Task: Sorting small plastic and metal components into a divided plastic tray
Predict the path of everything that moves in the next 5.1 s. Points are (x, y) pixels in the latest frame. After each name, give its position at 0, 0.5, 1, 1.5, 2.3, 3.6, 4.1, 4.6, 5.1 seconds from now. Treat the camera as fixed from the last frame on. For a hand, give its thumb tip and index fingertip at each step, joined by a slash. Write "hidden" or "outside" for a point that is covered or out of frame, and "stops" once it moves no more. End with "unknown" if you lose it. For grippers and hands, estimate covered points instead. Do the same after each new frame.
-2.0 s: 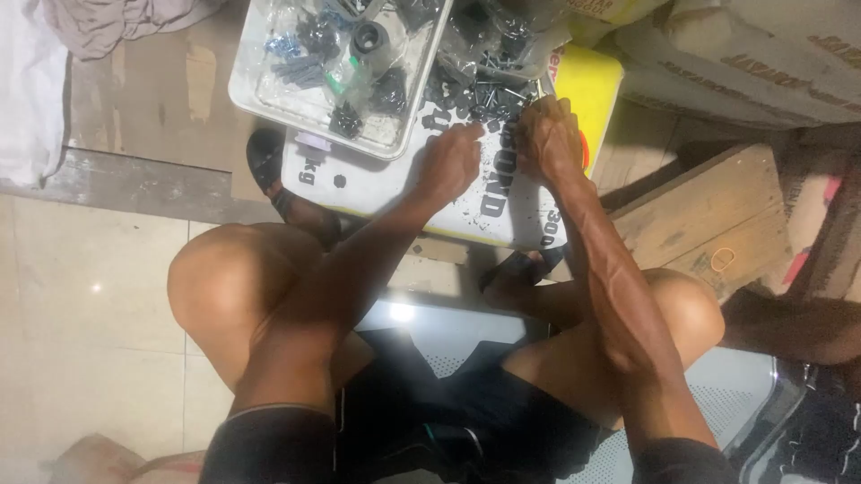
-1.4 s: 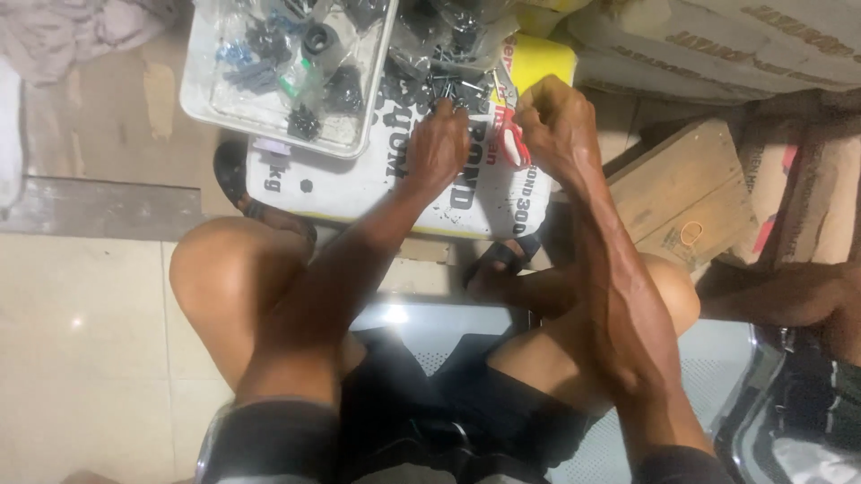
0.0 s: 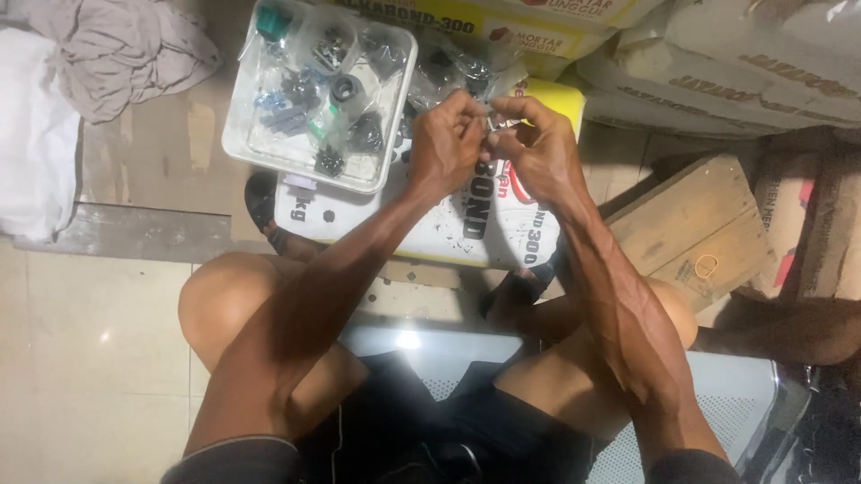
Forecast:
small silver metal pin: hidden hidden hidden hidden (491, 143) (460, 131) hidden hidden hidden
left hand: (479, 124)/(490, 119) (447, 214)/(444, 213) (417, 188)/(404, 156) (427, 167)/(424, 158) (457, 135)/(460, 125) (448, 139)/(456, 135) (431, 189)/(423, 166) (424, 182)/(408, 141) (425, 160)/(429, 153)
right hand: (493, 139)/(494, 107) (484, 139)/(478, 129) (506, 179)/(499, 169) (532, 164)/(528, 160) (507, 147)/(494, 139) (478, 139)/(473, 132) (513, 151)/(505, 137) (497, 170)/(491, 165) (544, 148)/(545, 147)

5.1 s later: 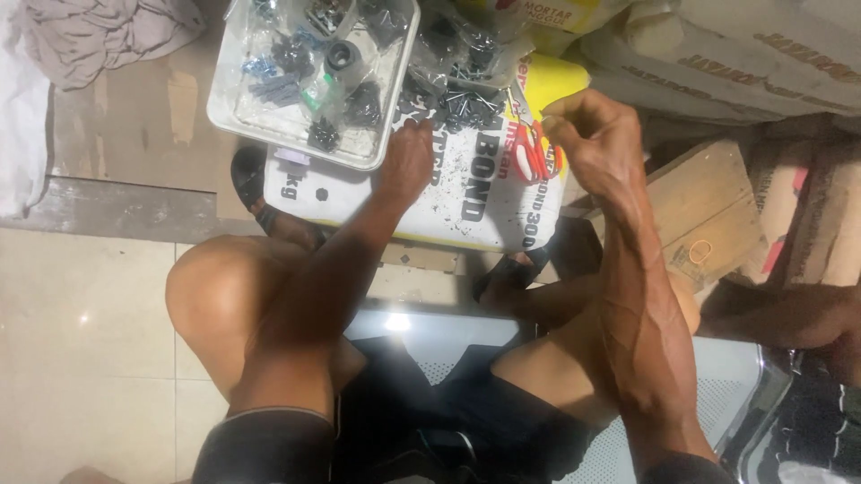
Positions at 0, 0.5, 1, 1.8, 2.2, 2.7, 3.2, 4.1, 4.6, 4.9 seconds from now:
small silver metal pin: hidden hidden hidden hidden hidden hidden hidden hidden (515, 128) (498, 108)
left hand: (423, 135)/(427, 128) (445, 127)/(440, 127) (451, 126)/(449, 118) (448, 139)/(449, 136) (424, 170)/(401, 119) (425, 153)/(411, 125) (436, 123)/(436, 142) (464, 121)/(472, 124) (467, 99)/(467, 91) (473, 108)/(478, 95)
right hand: (551, 123)/(552, 123) (505, 130)/(503, 128) (481, 137)/(475, 131) (475, 109)/(478, 113) (533, 102)/(519, 103) (518, 107)/(513, 126) (518, 98)/(515, 107) (544, 109)/(537, 110) (517, 132)/(515, 135) (506, 106)/(504, 112)

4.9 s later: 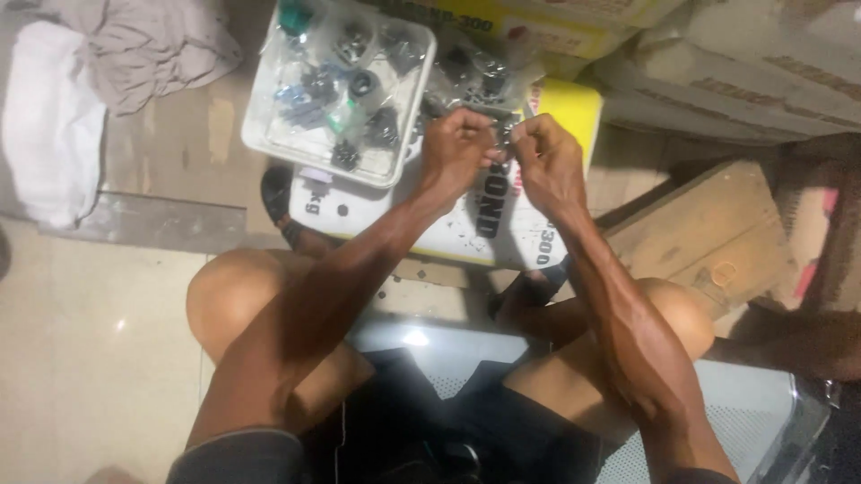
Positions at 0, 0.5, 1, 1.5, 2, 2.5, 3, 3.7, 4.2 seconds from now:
small silver metal pin: (510, 134) (494, 126) (495, 132) (494, 127) (500, 134) (505, 140) hidden hidden hidden
left hand: (486, 134)/(491, 122) (484, 129)/(491, 127) (487, 140)/(493, 141) (488, 119)/(491, 127) (495, 127)/(503, 130) (492, 142)/(495, 146) (473, 148)/(477, 148) (459, 158)/(462, 154) (490, 143)/(497, 146)
right hand: (518, 132)/(515, 138) (501, 137)/(489, 148) (502, 137)/(496, 127) (501, 136)/(491, 106) (488, 136)/(492, 105) (495, 141)/(498, 139) (503, 167)/(502, 161) (481, 139)/(482, 144) (516, 140)/(511, 141)

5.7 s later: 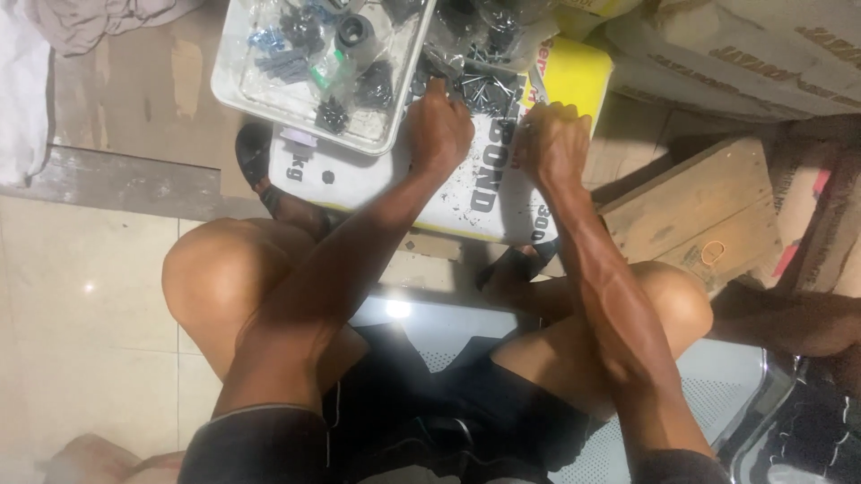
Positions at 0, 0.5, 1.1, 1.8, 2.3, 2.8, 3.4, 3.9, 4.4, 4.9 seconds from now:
small silver metal pin: hidden hidden hidden hidden hidden hidden hidden hidden (506, 105) (491, 128)
left hand: (450, 106)/(447, 89) (472, 106)/(467, 94) (484, 108)/(489, 89) (492, 103)/(498, 114) (498, 96)/(479, 88) (453, 100)/(452, 113) (464, 109)/(462, 98) (474, 114)/(473, 105) (479, 110)/(494, 116) (482, 121)/(484, 129)
right hand: (549, 127)/(530, 129) (514, 118)/(519, 125) (531, 115)/(521, 117) (529, 104)/(533, 107) (510, 114)/(512, 114) (538, 134)/(533, 135) (520, 107)/(519, 90) (526, 116)/(529, 110) (530, 111)/(520, 92) (495, 130)/(496, 131)

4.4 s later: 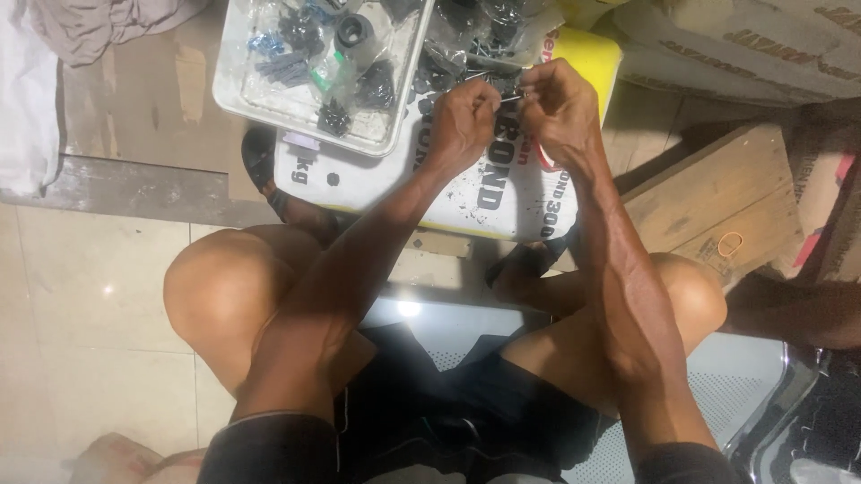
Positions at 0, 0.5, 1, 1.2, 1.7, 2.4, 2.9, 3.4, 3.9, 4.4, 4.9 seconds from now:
small silver metal pin: (510, 100) (495, 123) (505, 108) (515, 95) hidden hidden hidden hidden hidden hidden hidden
small silver metal pin: hidden hidden hidden hidden hidden hidden (526, 103) (533, 92) (541, 66) hidden hidden
left hand: (482, 105)/(498, 110) (486, 117)/(488, 124) (497, 107)/(503, 114) (515, 93)/(504, 102) (449, 79)/(454, 103) (498, 100)/(503, 100) (499, 103)/(493, 130) (498, 86)/(506, 103) (519, 49)/(509, 47) (456, 76)/(466, 73) (470, 81)/(475, 101)
right hand: (534, 105)/(524, 85) (499, 125)/(500, 126) (510, 110)/(513, 112) (527, 95)/(525, 96) (554, 112)/(540, 116) (525, 94)/(529, 107) (541, 99)/(538, 104) (551, 87)/(557, 84) (539, 74)/(545, 69) (544, 89)/(539, 89) (512, 99)/(500, 97)

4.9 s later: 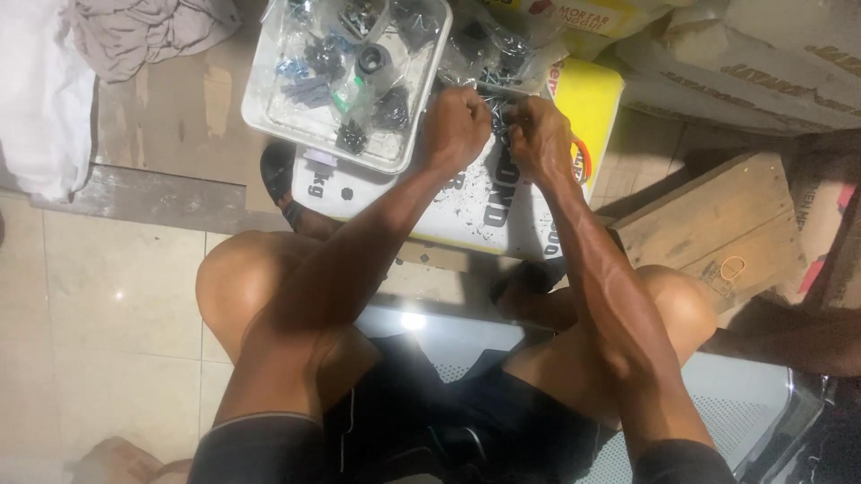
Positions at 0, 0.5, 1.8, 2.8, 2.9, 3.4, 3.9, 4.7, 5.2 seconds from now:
small silver metal pin: hidden hidden hidden hidden hidden hidden (532, 130) (529, 111) hidden
left hand: (481, 108)/(485, 126) (506, 120)/(518, 100) (504, 106)/(505, 100) (477, 98)/(481, 100) (481, 98)/(484, 102) (497, 114)/(491, 106) (510, 132)/(516, 134) (526, 108)/(509, 107) (479, 92)/(482, 94)
right hand: (520, 124)/(508, 122) (519, 133)/(519, 132) (525, 132)/(521, 138) (521, 135)/(517, 138) (521, 135)/(517, 142) (517, 139)/(511, 143) (540, 130)/(523, 125) (539, 113)/(537, 112) (550, 134)/(549, 143)

